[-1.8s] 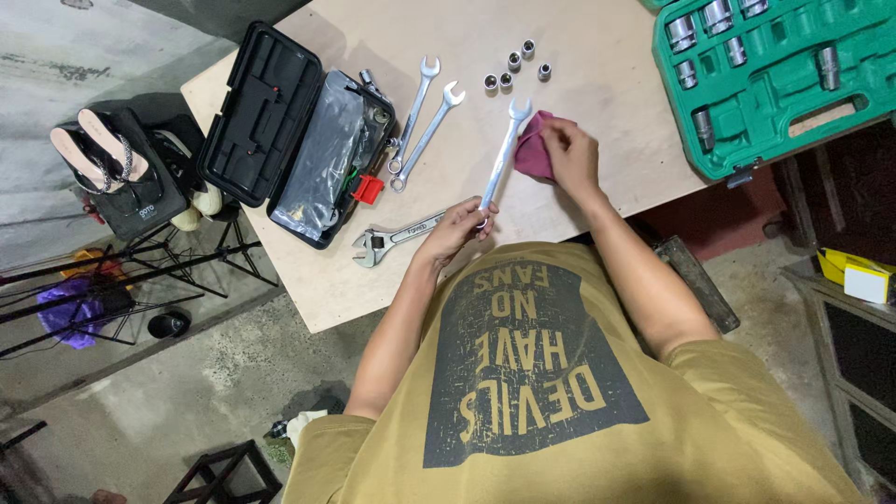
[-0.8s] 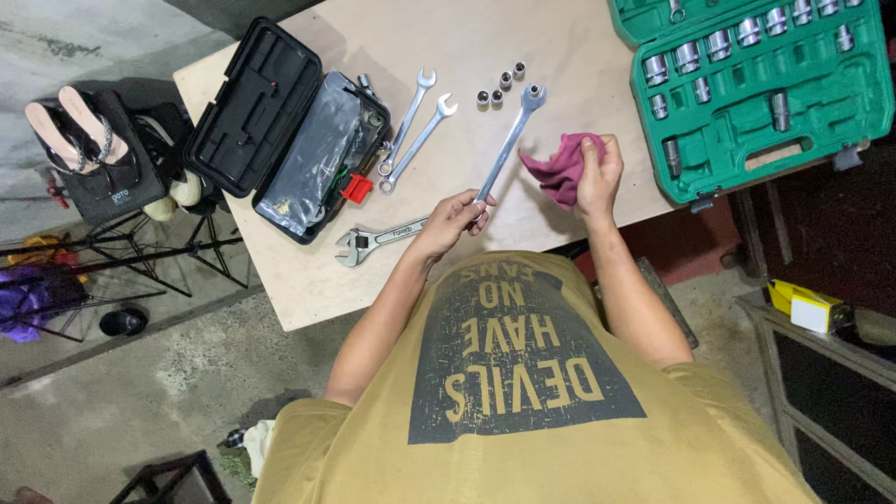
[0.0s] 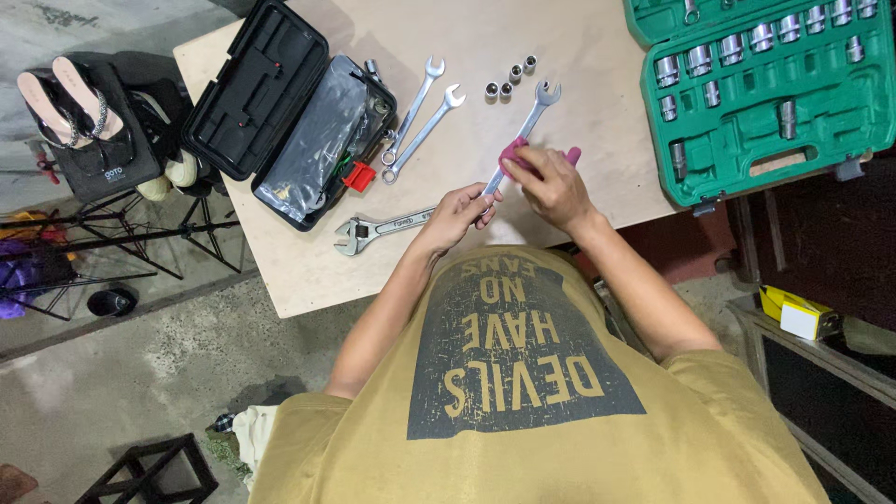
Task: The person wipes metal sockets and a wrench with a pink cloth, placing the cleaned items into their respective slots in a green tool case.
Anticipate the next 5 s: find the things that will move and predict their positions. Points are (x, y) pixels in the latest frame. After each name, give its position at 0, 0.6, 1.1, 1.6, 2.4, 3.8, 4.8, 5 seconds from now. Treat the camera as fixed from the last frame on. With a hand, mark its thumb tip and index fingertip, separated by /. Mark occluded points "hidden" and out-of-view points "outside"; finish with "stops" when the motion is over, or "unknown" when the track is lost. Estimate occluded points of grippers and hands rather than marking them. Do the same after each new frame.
pink cloth: (526, 160) (552, 94) (524, 149) (513, 150) (552, 86) (536, 103) (530, 148) (528, 149)
right hand: (518, 172)/(506, 160) (555, 118)/(539, 91) (521, 163)/(509, 148) (509, 166)/(498, 154) (559, 107)/(542, 79) (544, 123)/(525, 100) (545, 127)/(532, 111) (542, 120)/(532, 111)

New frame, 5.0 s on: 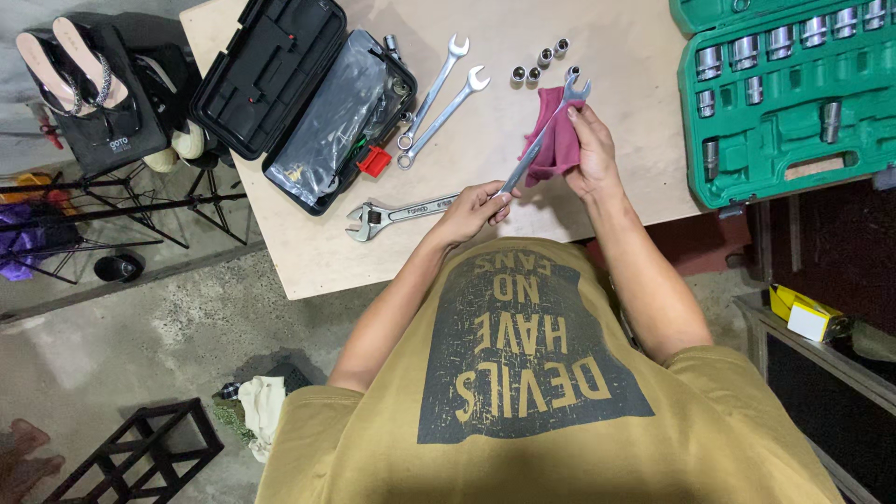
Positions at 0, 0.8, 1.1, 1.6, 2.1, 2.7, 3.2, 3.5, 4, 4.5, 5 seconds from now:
large silver combination wrench: (536, 146) (530, 151) (528, 148) (509, 163) (506, 165) (487, 136) (496, 133) (520, 145) (534, 159) (533, 160) (521, 144)
pink cloth: (553, 141) (529, 158) (528, 155) (510, 171) (506, 176) (513, 195) (549, 168) (575, 136) (570, 120) (594, 108) (543, 135)
left hand: (510, 197)/(519, 201) (507, 199)/(518, 201) (490, 185)/(503, 197) (496, 93)/(496, 95) (522, 107)/(509, 105) (474, 67)/(467, 78) (449, 87)/(451, 108) (478, 138)/(478, 163) (506, 182)/(508, 203) (507, 195)/(507, 208) (497, 181)/(500, 193)
right hand: (571, 111)/(560, 100) (538, 140)/(530, 136) (535, 135)/(529, 131) (511, 153)/(505, 147) (505, 159)/(497, 154) (511, 184)/(504, 168) (548, 154)/(543, 135) (578, 121)/(580, 106) (583, 98)/(575, 99) (609, 85)/(605, 80) (552, 144)/(543, 131)

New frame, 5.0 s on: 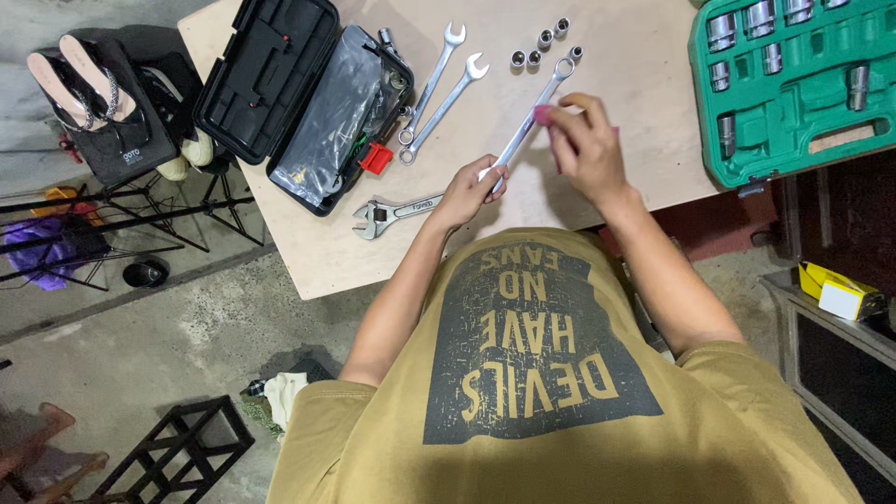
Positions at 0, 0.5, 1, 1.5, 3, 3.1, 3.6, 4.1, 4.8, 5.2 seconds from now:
large silver combination wrench: (525, 129) (527, 134) (530, 135) (528, 130) (535, 141) (534, 138) (537, 122) (553, 123) (559, 125) (552, 130)
pink cloth: (546, 118) (545, 124) (591, 75) (568, 100) (605, 74) (614, 73) (563, 126) (572, 120) (641, 65) (620, 134)
left hand: (501, 168)/(506, 181) (501, 174)/(504, 189) (501, 176)/(504, 190) (502, 172)/(507, 186) (505, 180)/(507, 194) (505, 180)/(507, 194) (507, 164)/(512, 178) (524, 161)/(524, 174) (521, 161)/(519, 176) (502, 159)/(500, 172)
right hand: (555, 127)/(546, 114) (541, 134)/(529, 119) (585, 87)/(574, 65) (584, 112)/(574, 93) (606, 82)/(606, 56) (621, 76)/(620, 48) (577, 138)/(570, 112) (573, 131)/(555, 110) (656, 69)/(653, 34) (638, 84)/(610, 90)

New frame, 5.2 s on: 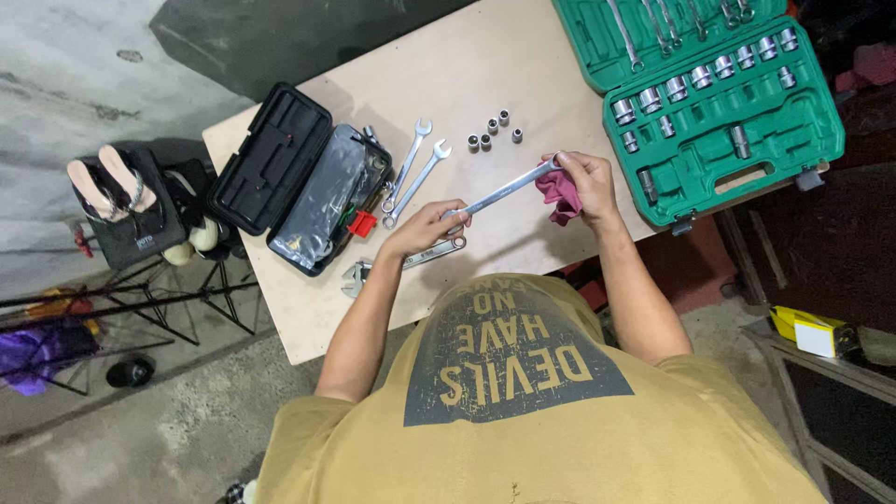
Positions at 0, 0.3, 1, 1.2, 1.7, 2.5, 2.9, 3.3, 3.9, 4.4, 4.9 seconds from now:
pink cloth: (560, 192) (553, 196) (549, 179) (546, 174) (547, 173) (515, 175) (515, 170) (542, 144) (553, 135) (507, 184) (521, 167)
left hand: (465, 217)/(465, 228) (458, 213)/(459, 224) (469, 213)/(476, 225) (479, 222)/(483, 229) (492, 227)/(492, 230) (490, 216)/(491, 219) (487, 216)/(493, 223) (486, 223)/(491, 232) (484, 216)/(492, 224) (482, 215)/(490, 221) (479, 227)/(486, 233)
right hand: (566, 153)/(547, 159) (551, 166)/(538, 165) (558, 157)/(546, 142) (559, 155)/(546, 135) (562, 155)/(549, 134) (521, 190)/(505, 178) (519, 189)/(501, 174) (547, 165)/(531, 144) (560, 153)/(548, 129) (511, 205)/(494, 187) (521, 178)/(508, 163)

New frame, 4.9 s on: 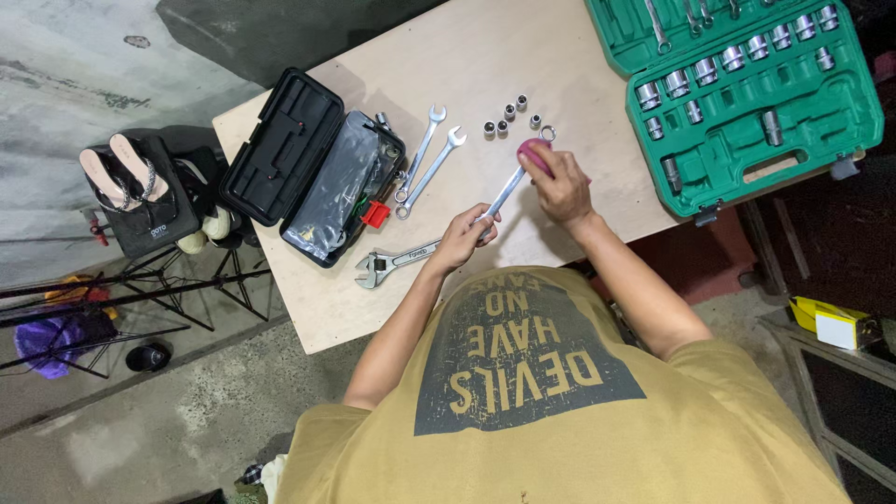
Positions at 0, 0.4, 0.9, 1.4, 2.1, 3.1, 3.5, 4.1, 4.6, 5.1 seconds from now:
large silver combination wrench: (511, 185) (521, 176) (522, 172) (531, 176) (522, 180) (502, 196) (505, 195) (498, 171) (495, 167) (511, 181)
pink cloth: (535, 154) (565, 131) (569, 162) (556, 171) (525, 195) (508, 205) (505, 204) (512, 211) (531, 205) (555, 183)
left hand: (491, 217)/(498, 223) (494, 216)/(501, 224) (495, 212)/(504, 216) (502, 217)/(510, 222) (498, 220)/(508, 225) (490, 137)/(498, 146) (502, 140)/(504, 147) (477, 107)/(481, 116) (443, 122)/(453, 126) (454, 182)/(461, 186)
right hand: (535, 166)/(521, 150) (566, 149)/(553, 121) (594, 144)/(579, 121) (568, 143)/(555, 135) (529, 173)/(520, 173) (502, 186)/(494, 183) (502, 184)/(496, 181) (509, 196)/(502, 190) (525, 192)/(519, 167) (554, 165)/(549, 165)

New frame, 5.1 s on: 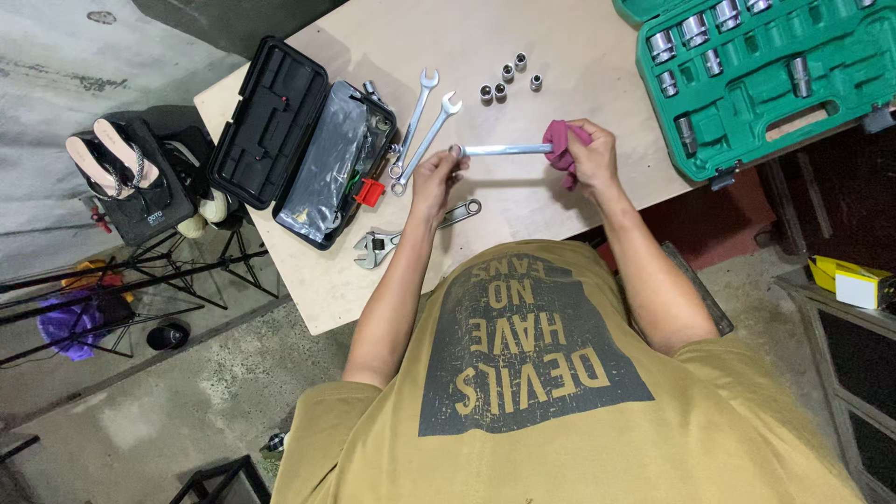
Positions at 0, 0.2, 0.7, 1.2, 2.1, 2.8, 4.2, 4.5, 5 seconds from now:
large silver combination wrench: (515, 148) (519, 163) (519, 173) (506, 161) (517, 147) (516, 151) (518, 155) (515, 152) (521, 137)
pink cloth: (563, 148) (569, 147) (569, 149) (591, 127) (515, 160) (565, 123) (535, 149) (561, 120) (590, 112)
left hand: (455, 151)/(462, 156) (467, 180)/(473, 180) (481, 192)/(488, 198) (470, 187)/(477, 192) (480, 175)/(491, 181) (477, 182)/(488, 189) (480, 182)/(492, 190) (480, 182)/(490, 190) (484, 169)/(495, 178)
right hand: (562, 129)/(556, 129) (565, 132)/(559, 134) (562, 140)/(556, 138) (587, 115)/(588, 102) (510, 171)/(503, 155) (565, 139)/(555, 111) (532, 156)/(524, 140) (560, 139)/(552, 113) (588, 129)/(583, 105)

